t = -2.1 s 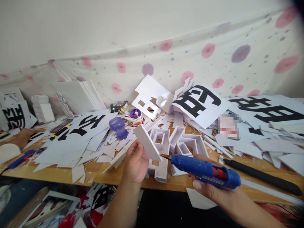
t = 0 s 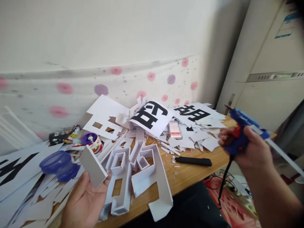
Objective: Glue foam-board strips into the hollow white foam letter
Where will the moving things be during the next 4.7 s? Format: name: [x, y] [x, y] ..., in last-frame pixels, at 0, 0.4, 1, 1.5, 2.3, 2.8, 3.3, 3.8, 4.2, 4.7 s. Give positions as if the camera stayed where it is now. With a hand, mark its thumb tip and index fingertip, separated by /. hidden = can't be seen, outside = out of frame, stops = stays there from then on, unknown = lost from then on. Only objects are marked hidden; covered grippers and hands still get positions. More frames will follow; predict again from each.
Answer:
blue hot glue gun: [243, 127] [263, 128] [243, 138] hidden hidden hidden hidden hidden hidden hidden
white rectangular foam-board strip: [94, 167] [107, 169] [129, 172] [147, 175] [146, 179] stops
right hand: [243, 126]/[229, 133] [250, 127]/[252, 126] [238, 128]/[241, 128] [154, 172]/[149, 158] [157, 175]/[158, 181] stops

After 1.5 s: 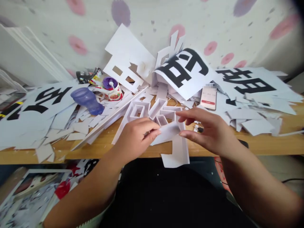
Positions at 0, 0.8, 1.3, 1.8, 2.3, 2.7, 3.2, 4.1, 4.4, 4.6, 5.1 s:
white rectangular foam-board strip: [167, 132] [161, 134] [160, 134] [161, 134] [161, 134] [162, 134] [161, 134] [162, 134] [161, 134] [159, 134] [155, 136]
left hand: [160, 129]/[160, 133] [141, 137]/[153, 138] [141, 137]/[152, 137] [145, 138]/[152, 137] [146, 138]/[153, 139] [149, 139]/[153, 140] [150, 140]/[153, 141] [149, 140]/[150, 138] stops
right hand: [179, 133]/[174, 116] [174, 135]/[173, 139] [173, 134]/[172, 140] [172, 134]/[172, 140] [171, 134]/[170, 138] [171, 134]/[171, 138] [172, 134]/[171, 139] [171, 136]/[170, 139] [170, 137]/[168, 135] [164, 137]/[159, 132] [160, 137]/[159, 140]

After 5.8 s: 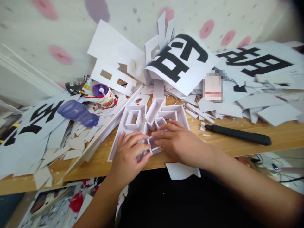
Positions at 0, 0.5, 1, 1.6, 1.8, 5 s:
blue hot glue gun: hidden outside outside hidden hidden [213, 130]
white rectangular foam-board strip: [156, 144] [154, 146] [162, 143] [164, 143] [163, 143] [162, 145]
right hand: [160, 147]/[156, 148] [158, 147]/[157, 146] [174, 131]/[164, 126] [182, 133]/[176, 131] [176, 138]/[169, 135] [211, 136]/[214, 130]

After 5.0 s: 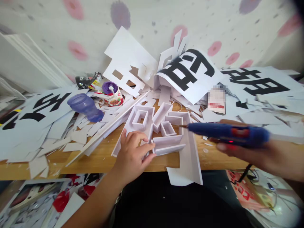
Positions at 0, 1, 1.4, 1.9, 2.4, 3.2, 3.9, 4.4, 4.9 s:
blue hot glue gun: [228, 134] [174, 137] [175, 137] [175, 137] [175, 138] outside hidden hidden hidden
white rectangular foam-board strip: [169, 146] [169, 146] [169, 146] [169, 146] [169, 146] [169, 146] [169, 146] [162, 147] [161, 147]
right hand: [218, 143]/[220, 138] [175, 145]/[175, 143] [175, 146]/[174, 143] [175, 146]/[175, 144] [177, 146]/[174, 144] [297, 142]/[277, 137] unknown

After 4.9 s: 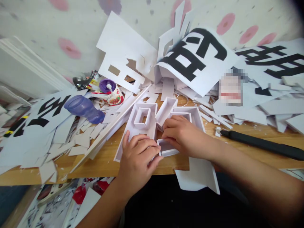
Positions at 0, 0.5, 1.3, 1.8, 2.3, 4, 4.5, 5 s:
white rectangular foam-board strip: [167, 149] [167, 149] [168, 150] [167, 149] [177, 148] stops
left hand: [160, 151]/[161, 153] [159, 151]/[159, 154] [158, 150]/[163, 148] [163, 153]/[166, 143] [161, 152]/[165, 143] unknown
right hand: [164, 138]/[164, 142] [166, 138]/[165, 144] [169, 141]/[167, 145] [174, 141]/[166, 144] [185, 129]/[182, 132] outside outside outside

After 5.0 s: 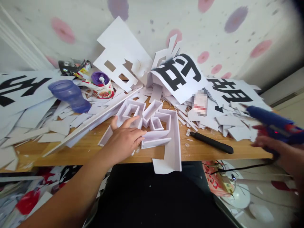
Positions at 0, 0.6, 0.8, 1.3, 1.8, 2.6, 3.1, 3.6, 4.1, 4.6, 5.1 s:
blue hot glue gun: [278, 125] [168, 163] [167, 165] [164, 167] [163, 168] [171, 167] [247, 147] [288, 136] hidden hidden hidden
white rectangular foam-board strip: [156, 140] [156, 140] [156, 140] [156, 140] [156, 140] [156, 140] [156, 140] [156, 140] [151, 141] [148, 141] [148, 141]
left hand: [141, 135]/[146, 137] [141, 136]/[146, 137] [141, 136]/[146, 137] [141, 136]/[146, 137] [138, 135]/[145, 137] [135, 135]/[146, 136] unknown
right hand: [257, 140]/[249, 127] [175, 166]/[174, 169] [172, 168]/[172, 168] [171, 164]/[173, 166] [172, 164]/[174, 168] [177, 167]/[178, 169] unknown

